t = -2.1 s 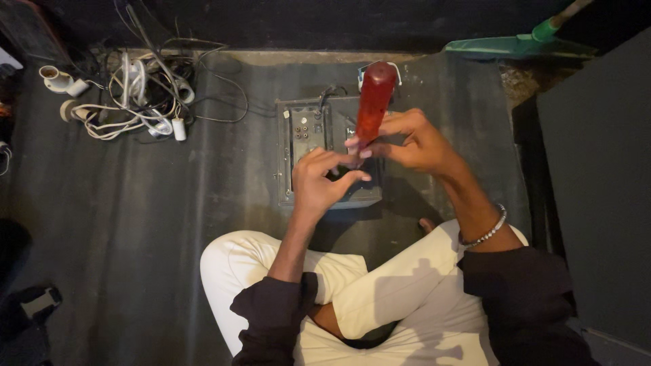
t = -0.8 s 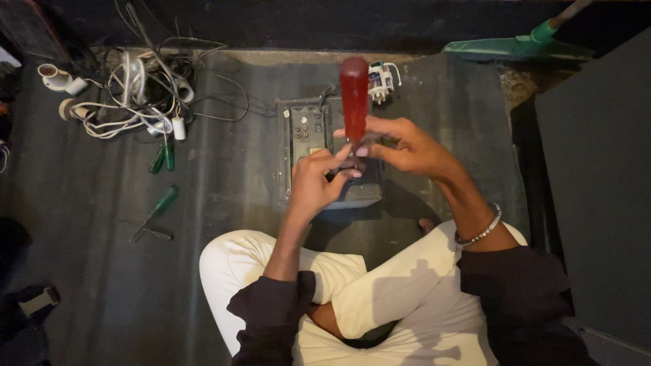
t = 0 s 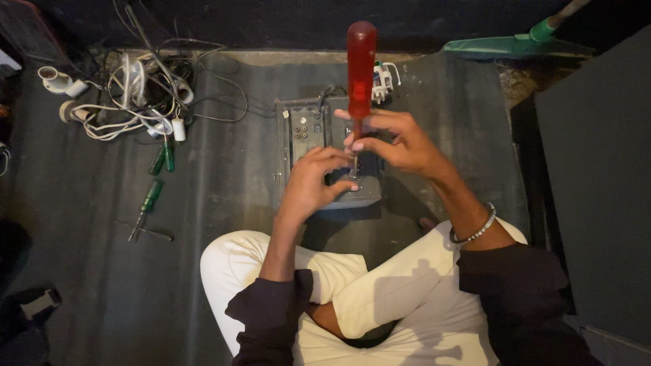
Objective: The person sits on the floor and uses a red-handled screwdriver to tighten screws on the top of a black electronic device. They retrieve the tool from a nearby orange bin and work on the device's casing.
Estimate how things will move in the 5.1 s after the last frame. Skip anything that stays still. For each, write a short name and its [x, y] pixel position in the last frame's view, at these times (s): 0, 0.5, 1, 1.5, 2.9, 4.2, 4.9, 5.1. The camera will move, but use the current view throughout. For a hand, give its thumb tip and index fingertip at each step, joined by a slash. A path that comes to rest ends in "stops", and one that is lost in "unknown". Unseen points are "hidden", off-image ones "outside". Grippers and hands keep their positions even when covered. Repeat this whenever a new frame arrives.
red-handled screwdriver: [359, 94] [368, 76] [385, 65] [379, 66] [411, 62] [394, 68] [381, 59] [369, 63]
left hand: [356, 188]/[351, 163] [356, 180]/[352, 169] [363, 181]/[351, 167] [348, 161]/[344, 152] [269, 147]/[273, 143] [337, 138]/[342, 117] [357, 118]/[357, 100] [351, 120]/[353, 101]
right hand: [356, 149]/[347, 140] [363, 135]/[347, 102] [371, 121]/[363, 83] [367, 122]/[360, 89] [381, 99]/[381, 78] [370, 100]/[368, 78] [360, 101]/[359, 83] [355, 104]/[352, 90]

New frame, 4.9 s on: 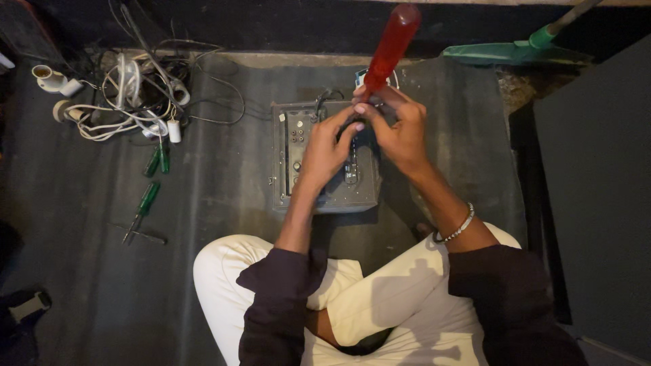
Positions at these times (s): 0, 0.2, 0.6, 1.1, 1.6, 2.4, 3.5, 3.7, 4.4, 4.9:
red-handled screwdriver: [381, 67] [370, 70] [368, 73] [355, 70] [354, 73] [362, 65] [358, 72] [373, 70] [372, 58] [378, 63]
left hand: [357, 124]/[358, 106] [351, 125]/[354, 108] [347, 125]/[352, 111] [350, 122]/[342, 116] [352, 123]/[339, 120] [349, 123]/[347, 109] [349, 123]/[340, 123] [353, 125]/[340, 122] [352, 123]/[349, 111] [353, 125]/[349, 114]
right hand: [361, 107]/[360, 90] [356, 110]/[353, 96] [347, 114]/[351, 96] [353, 112]/[344, 93] [348, 117]/[353, 98] [360, 109]/[349, 83] [346, 120]/[352, 100] [347, 119]/[351, 100] [362, 108]/[352, 85] [350, 115]/[354, 90]

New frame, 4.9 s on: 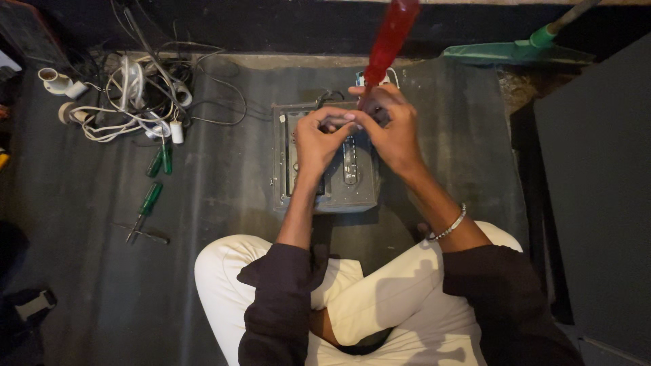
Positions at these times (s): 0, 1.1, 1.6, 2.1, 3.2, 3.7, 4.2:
red-handled screwdriver: [378, 63] [348, 56] [368, 65] [363, 58] [376, 52] [373, 56] [399, 51]
left hand: [354, 125]/[350, 114] [349, 122]/[347, 114] [355, 130]/[347, 119] [349, 125]/[349, 115] [329, 136]/[341, 109] [332, 126]/[339, 111] [350, 136]/[349, 128]
right hand: [350, 115]/[355, 90] [349, 114]/[349, 90] [351, 116]/[347, 93] [350, 113]/[348, 85] [348, 118]/[354, 94] [353, 114]/[350, 90] [369, 105]/[367, 79]

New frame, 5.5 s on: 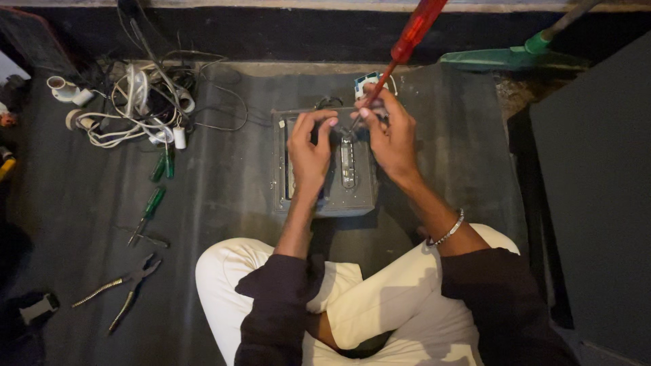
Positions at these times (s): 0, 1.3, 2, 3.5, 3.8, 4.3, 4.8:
red-handled screwdriver: [402, 53] [304, 120] [294, 130] [259, 165] stops
left hand: [331, 121]/[331, 114] [268, 170]/[262, 163] [274, 151]/[283, 144] [214, 176]/[205, 167] [196, 179]/[188, 171] [168, 192]/[155, 184] [147, 199]/[139, 190]
right hand: [363, 110]/[365, 87] [299, 175]/[297, 160] [291, 179]/[290, 165] [238, 195]/[225, 170] [214, 189]/[211, 173] [185, 189]/[179, 172] [160, 186]/[139, 170]

